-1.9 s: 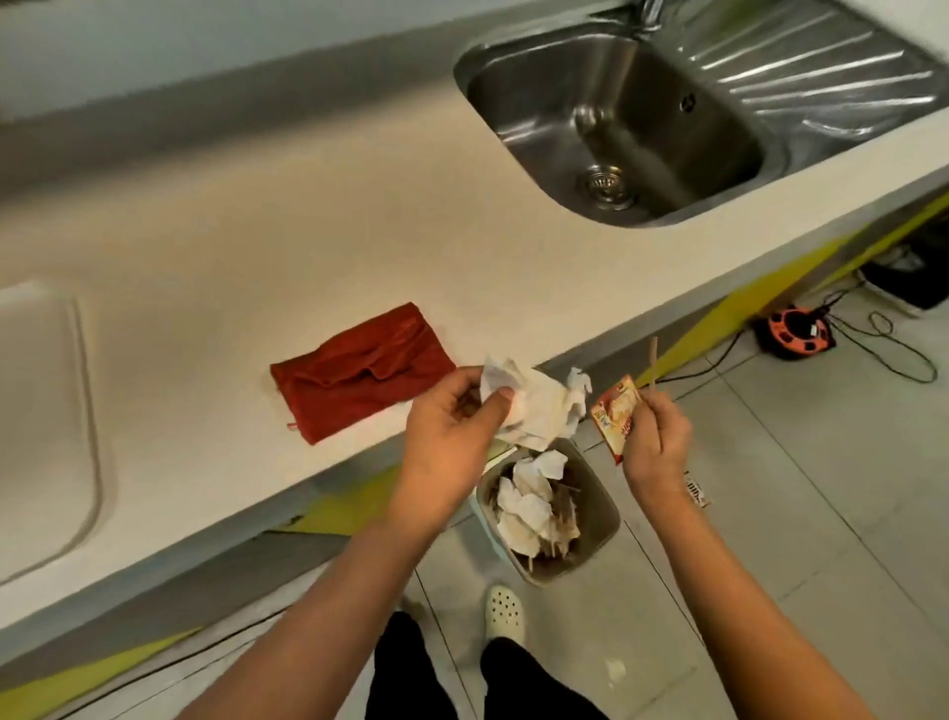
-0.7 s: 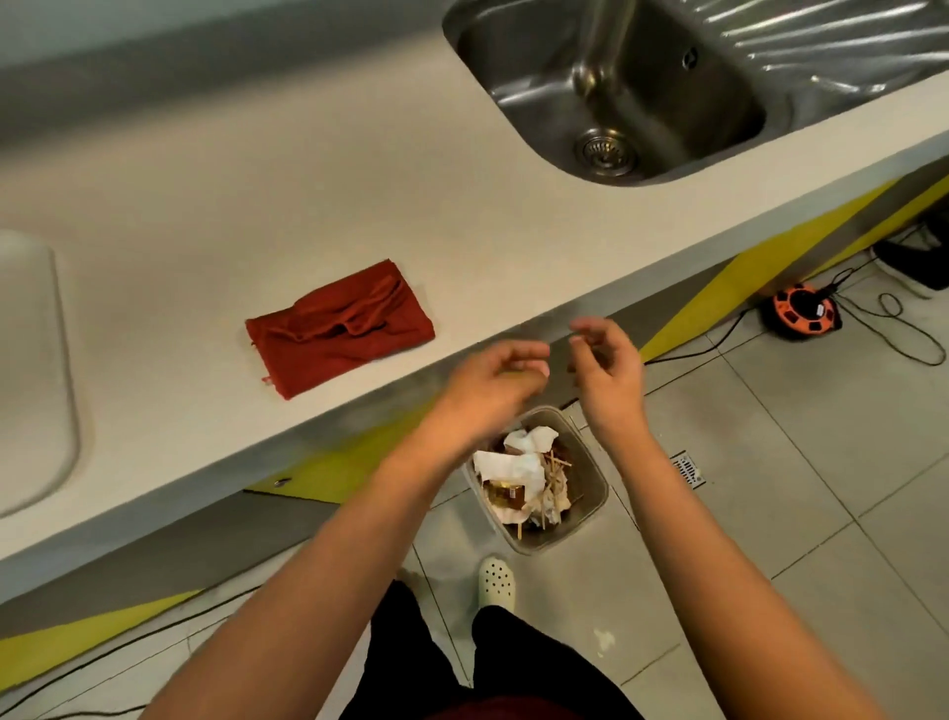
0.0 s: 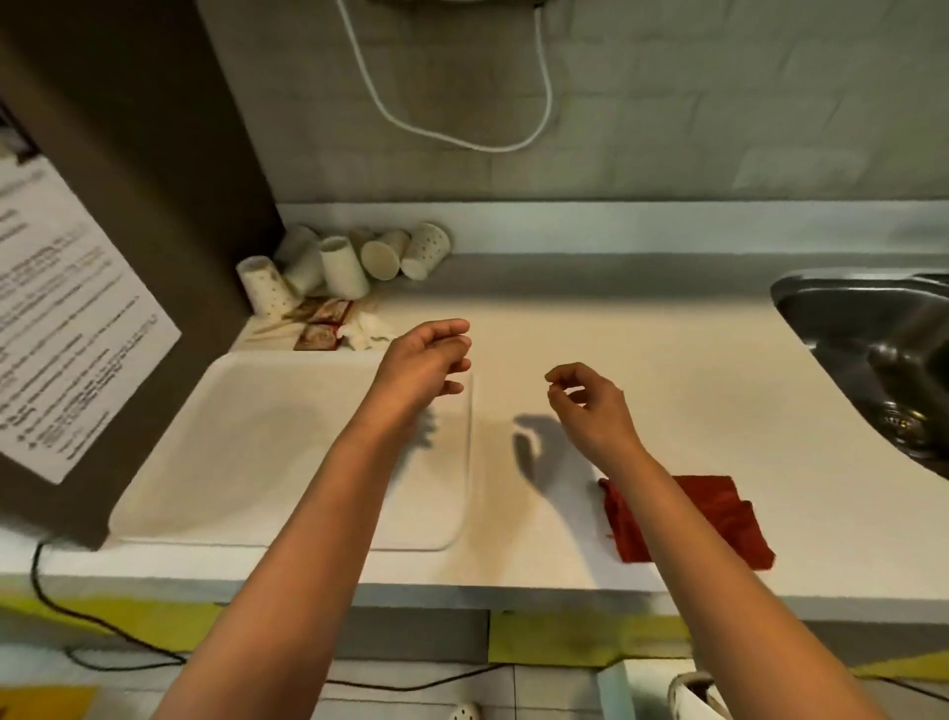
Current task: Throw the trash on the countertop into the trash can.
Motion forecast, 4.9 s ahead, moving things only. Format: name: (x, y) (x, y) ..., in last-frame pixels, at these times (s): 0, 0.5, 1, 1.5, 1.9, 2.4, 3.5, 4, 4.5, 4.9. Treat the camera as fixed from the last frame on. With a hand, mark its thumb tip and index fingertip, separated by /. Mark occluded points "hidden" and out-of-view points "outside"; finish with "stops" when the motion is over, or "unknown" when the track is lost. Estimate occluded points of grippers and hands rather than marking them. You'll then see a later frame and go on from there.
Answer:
red and yellow creamer packet: (316, 337) (316, 337) (329, 338) (334, 350) (336, 309) (479, 329) outside outside stops
small crumpled white tissue: (365, 328) (365, 328) (365, 328) (367, 341) (409, 300) (545, 339) outside outside stops
left hand: (464, 338)/(471, 324) (323, 334)/(328, 325) (323, 328)/(306, 320) (341, 335)/(309, 315) (328, 297)/(317, 276) (455, 325)/(463, 305) outside (834, 699)/(846, 681) (587, 400)/(603, 381) (356, 353)/(362, 336)
right hand: (556, 386)/(544, 379) (449, 361)/(437, 356) (369, 330)/(355, 308) (376, 332)/(363, 327) (412, 299)/(404, 292) (538, 339)/(533, 341) outside (872, 670)/(879, 645) (635, 413)/(625, 401) (461, 381)/(446, 374)

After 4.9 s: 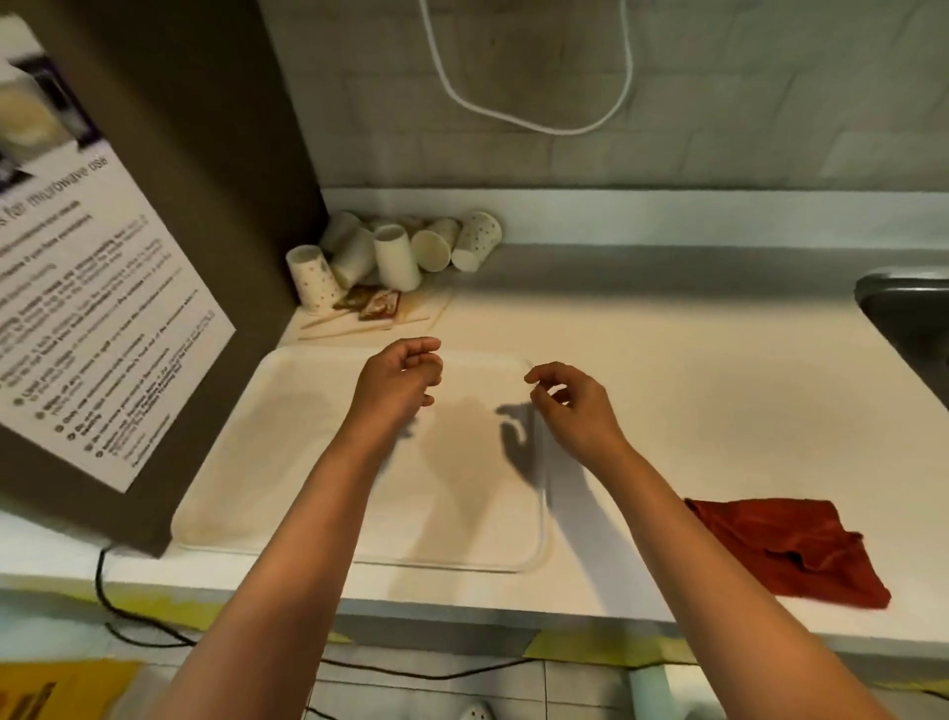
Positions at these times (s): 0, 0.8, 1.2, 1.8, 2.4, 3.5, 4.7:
red and yellow creamer packet: (356, 298) (356, 298) (356, 298) (355, 287) (367, 258) (805, 496) outside
red and yellow creamer packet: (381, 304) (381, 304) (382, 299) (380, 298) (444, 269) (901, 549) hidden
left hand: (429, 358)/(435, 340) (353, 313)/(354, 297) (363, 312)/(360, 283) (348, 292)/(351, 287) (365, 280)/(368, 280) (741, 462)/(780, 470) outside
right hand: (537, 389)/(522, 381) (423, 310)/(419, 311) (380, 306)/(401, 290) (389, 296)/(393, 288) (462, 266)/(457, 258) (924, 540)/(918, 539) outside

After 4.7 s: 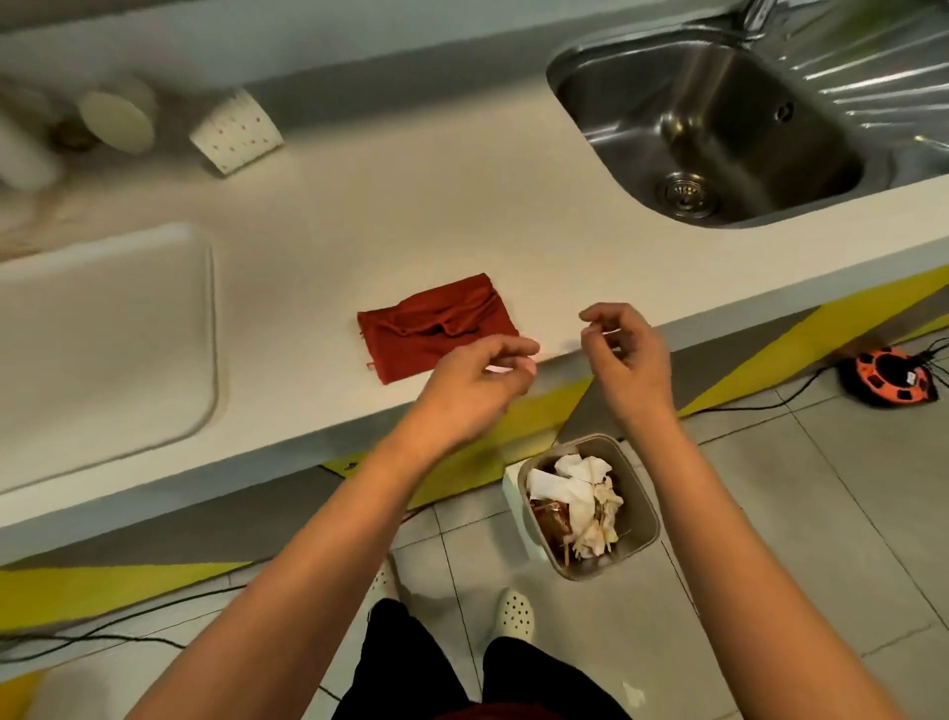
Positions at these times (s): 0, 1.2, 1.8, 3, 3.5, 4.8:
bunch of wooden stirrers: outside outside outside outside outside (213, 248)
bunch of wooden stirrers: (69, 199) (69, 199) (69, 199) (90, 158) (67, 179) (311, 267)
left hand: (531, 367)/(546, 350) outside outside outside outside (276, 280)/(288, 265)
right hand: (588, 332)/(578, 320) (144, 220)/(124, 223) (79, 203)/(95, 204) (62, 202)/(63, 199) (38, 193)/(53, 186) (370, 255)/(342, 242)

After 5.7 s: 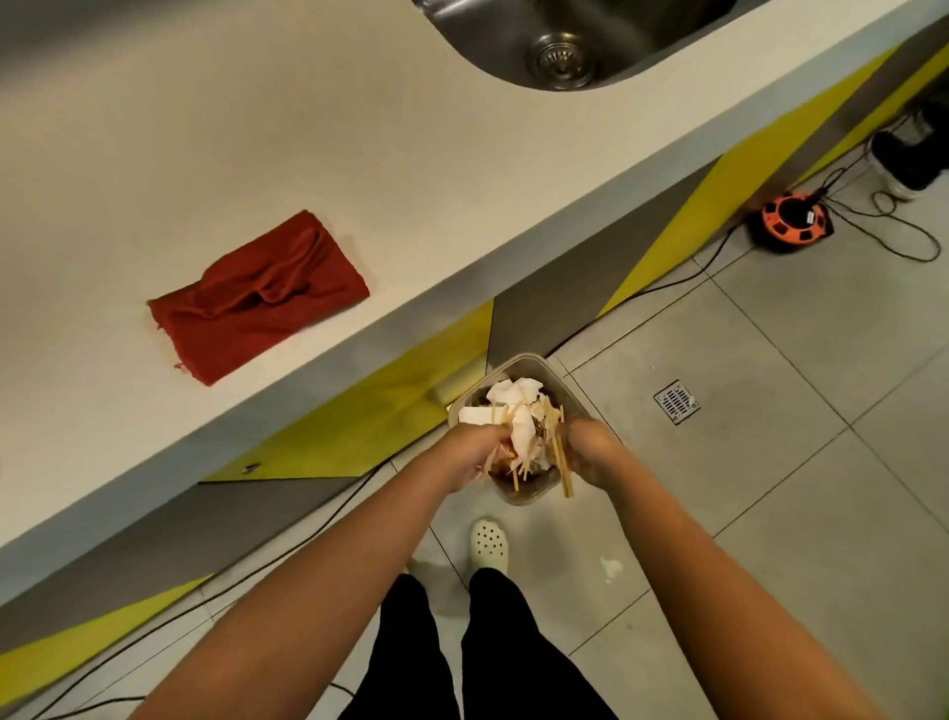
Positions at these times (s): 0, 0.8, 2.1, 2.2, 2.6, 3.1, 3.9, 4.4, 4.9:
bunch of wooden stirrers: (560, 450) (443, 520) hidden hidden hidden hidden hidden hidden hidden
red and yellow creamer packet: outside outside outside outside outside outside outside outside (35, 342)
polka-dot paper cup: outside outside outside outside outside outside outside outside (180, 254)
left hand: (508, 432)/(508, 437) (163, 196)/(161, 163) outside outside outside outside outside outside outside
right hand: (566, 434)/(550, 425) (315, 152)/(269, 115) outside outside outside outside outside outside (74, 301)/(175, 206)

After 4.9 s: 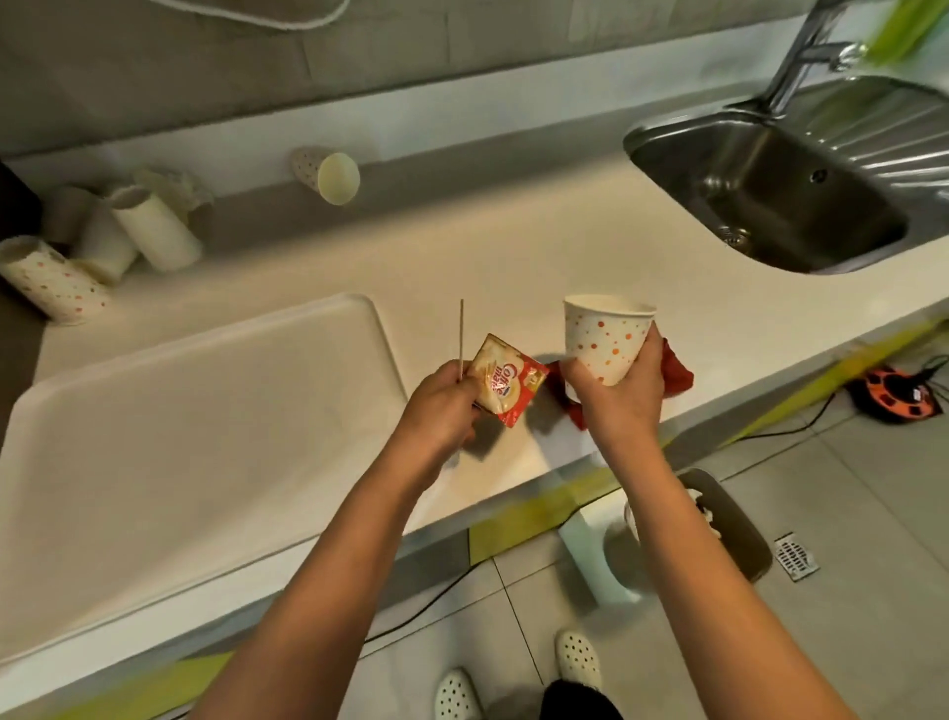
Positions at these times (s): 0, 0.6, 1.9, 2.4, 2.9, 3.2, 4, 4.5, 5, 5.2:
single wooden stirrer: (460, 371) (670, 529) hidden hidden hidden hidden hidden hidden hidden hidden
red and yellow creamer packet: (504, 380) (710, 547) hidden hidden hidden hidden hidden hidden hidden hidden
polka-dot paper cup: (605, 341) (755, 515) hidden hidden hidden hidden hidden hidden hidden hidden
plain white paper cup: (154, 227) (154, 227) (154, 227) (154, 227) (154, 227) (151, 215) (167, 224) (160, 207) (221, 259) (297, 294)
crumpled white tissue wad: (185, 190) (185, 190) (185, 190) (185, 190) (185, 190) (185, 190) (194, 203) (235, 190) (331, 229) (431, 274)
left hand: (469, 381)/(492, 384) (680, 536)/(693, 542) (563, 354)/(577, 340) (216, 285)/(203, 267) (156, 217)/(102, 202) (168, 203)/(97, 175) (176, 213)/(127, 181) (177, 198)/(112, 175) (211, 248)/(157, 239) (283, 290)/(239, 276)
right hand: (561, 358)/(627, 313) (748, 519)/(781, 498) (654, 340)/(663, 316) (352, 286)/(338, 263) (248, 225)/(236, 205) (226, 201)/(198, 186) (196, 210)/(183, 191) (252, 196)/(246, 184) (334, 247)/(336, 216) (442, 291)/(443, 256)

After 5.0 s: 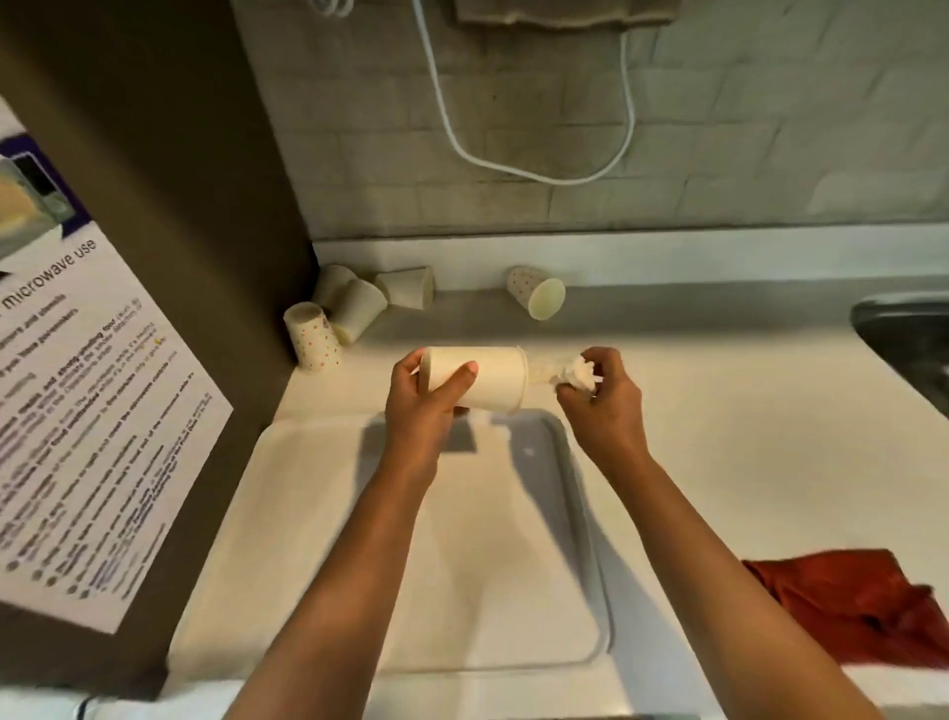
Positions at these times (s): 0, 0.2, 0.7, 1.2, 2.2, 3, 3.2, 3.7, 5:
plain white paper cup: (474, 379) (540, 435) outside outside outside hidden hidden hidden hidden
crumpled white tissue wad: (572, 373) (675, 453) outside outside outside hidden hidden hidden hidden
plain white paper cup: (406, 288) (406, 288) (406, 288) (406, 288) (406, 288) (406, 288) (406, 288) (406, 288) (432, 298)
left hand: (471, 368)/(429, 347) (529, 428)/(487, 398) outside outside outside (628, 506)/(635, 481) (551, 449)/(554, 428) (461, 332)/(446, 327) (456, 279)/(433, 295)
right hand: (564, 385)/(576, 358) (671, 464)/(682, 430) outside outside outside (704, 538)/(707, 515) (642, 473)/(635, 448) (550, 324)/(553, 310) (529, 299)/(549, 281)

